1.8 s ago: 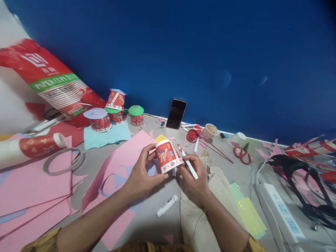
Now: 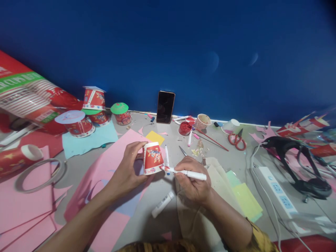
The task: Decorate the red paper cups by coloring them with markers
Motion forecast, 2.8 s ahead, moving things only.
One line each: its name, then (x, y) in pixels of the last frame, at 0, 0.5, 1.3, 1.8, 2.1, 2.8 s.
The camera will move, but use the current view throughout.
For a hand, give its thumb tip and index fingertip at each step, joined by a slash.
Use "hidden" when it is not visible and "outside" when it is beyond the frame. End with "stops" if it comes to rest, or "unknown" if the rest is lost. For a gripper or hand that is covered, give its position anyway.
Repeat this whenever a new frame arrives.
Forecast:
white marker with red tip: (185, 173) (184, 172) (190, 169) (190, 168) (191, 166) (180, 170)
left hand: (156, 168)/(149, 143) (156, 168)/(149, 144) (155, 170)/(147, 142) (157, 169)/(148, 142) (157, 169)/(147, 142) (161, 178)/(150, 143)
right hand: (177, 172)/(173, 173) (178, 171)/(174, 174) (183, 167)/(180, 168) (182, 168)/(179, 170) (184, 165)/(181, 168) (170, 170)/(170, 170)

